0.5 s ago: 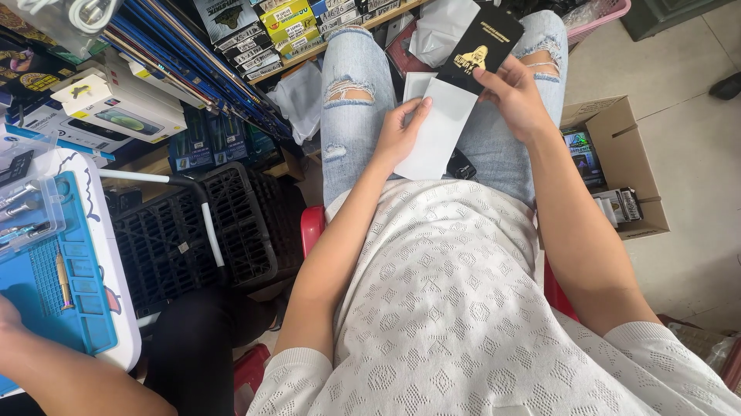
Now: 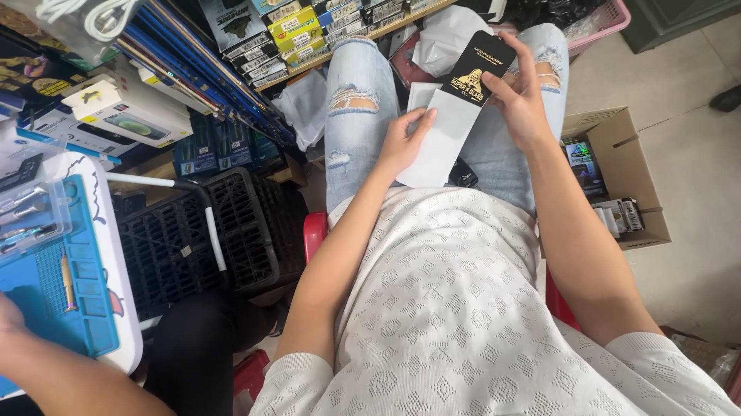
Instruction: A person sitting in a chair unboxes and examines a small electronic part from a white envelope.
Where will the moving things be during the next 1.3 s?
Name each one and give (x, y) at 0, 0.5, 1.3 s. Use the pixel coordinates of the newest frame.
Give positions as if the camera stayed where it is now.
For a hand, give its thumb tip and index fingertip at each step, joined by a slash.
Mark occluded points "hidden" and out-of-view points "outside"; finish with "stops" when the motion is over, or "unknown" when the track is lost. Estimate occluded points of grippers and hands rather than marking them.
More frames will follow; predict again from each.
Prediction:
black screen protector with gold logo: (477, 72) (450, 83) hidden
left hand: (433, 111)/(439, 126) (426, 105)/(429, 107) (426, 105)/(431, 102)
right hand: (484, 75)/(500, 37) (458, 104)/(456, 68) (458, 105)/(452, 97)

